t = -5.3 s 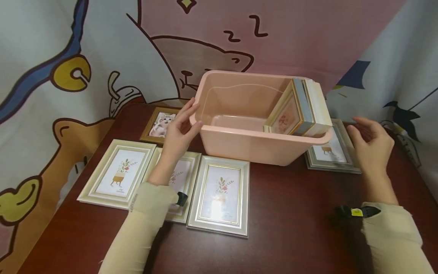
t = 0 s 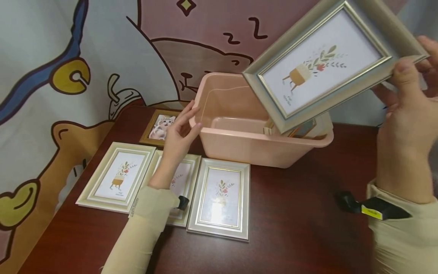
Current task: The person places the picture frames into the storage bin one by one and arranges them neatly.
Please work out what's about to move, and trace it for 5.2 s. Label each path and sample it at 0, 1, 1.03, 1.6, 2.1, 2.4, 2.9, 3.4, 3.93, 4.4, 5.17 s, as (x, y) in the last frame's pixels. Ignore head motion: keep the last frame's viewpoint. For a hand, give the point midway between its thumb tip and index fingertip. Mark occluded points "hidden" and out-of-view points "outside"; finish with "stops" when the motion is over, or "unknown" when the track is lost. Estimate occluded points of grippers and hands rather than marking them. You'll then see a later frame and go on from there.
gray picture frame with gold trim: hidden (280, 100) (280, 101) (282, 113) stops

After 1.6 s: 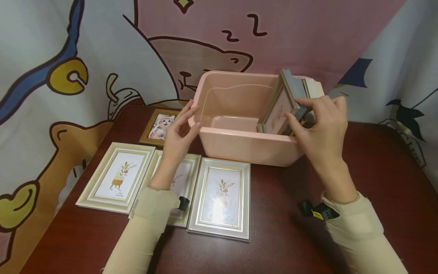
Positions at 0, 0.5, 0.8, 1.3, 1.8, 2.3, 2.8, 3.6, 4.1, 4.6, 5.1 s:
right hand: (299, 103) (295, 111) (293, 114) (296, 116) (304, 121) (304, 132) (285, 149) (265, 163) (253, 174) (251, 180) (256, 179)

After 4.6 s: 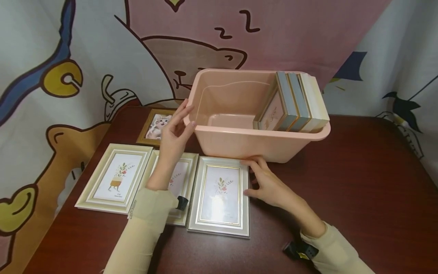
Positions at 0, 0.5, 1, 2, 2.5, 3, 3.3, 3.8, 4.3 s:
white picture frame with gold trim: (220, 196) (224, 199) (225, 201) (227, 203) (237, 199) (250, 187) (259, 163) (276, 103) (285, 68)
right hand: (248, 177) (253, 176) (256, 176) (260, 174) (273, 168) (297, 155) (321, 136) (351, 91) (357, 63)

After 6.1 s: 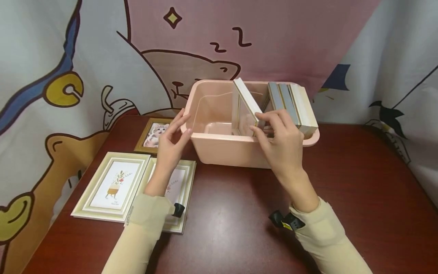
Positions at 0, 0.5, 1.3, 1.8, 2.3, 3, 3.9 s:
white picture frame with gold trim: (247, 113) (254, 114) (261, 114) stops
left hand: (195, 122) (195, 122) (195, 122) (195, 122) (195, 122) (185, 125) (158, 155)
right hand: (260, 120) (264, 121) (280, 118) (315, 118) (311, 127) stops

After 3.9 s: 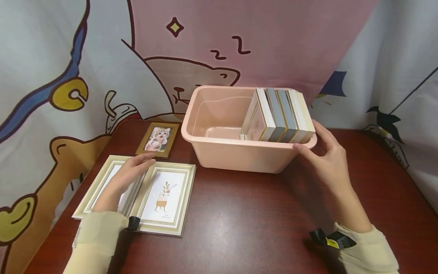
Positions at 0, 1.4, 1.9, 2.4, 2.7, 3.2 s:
cream picture frame: (164, 196) (175, 205) (176, 181) (163, 143) (149, 114) (194, 79)
left hand: (159, 158) (160, 170) (143, 152) (109, 123) (78, 92) (129, 48)

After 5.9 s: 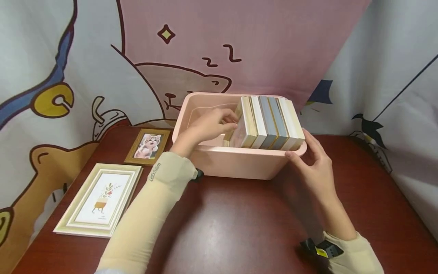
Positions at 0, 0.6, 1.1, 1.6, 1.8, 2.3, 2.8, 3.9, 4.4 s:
cream picture frame: (102, 199) (102, 199) (102, 199) (102, 199) (102, 199) (122, 203) (127, 193) (117, 86) (189, 83)
left hand: (242, 123) (166, 98) (103, 130) (97, 158) (99, 166) (102, 178) (85, 161) (54, 41) (147, 40)

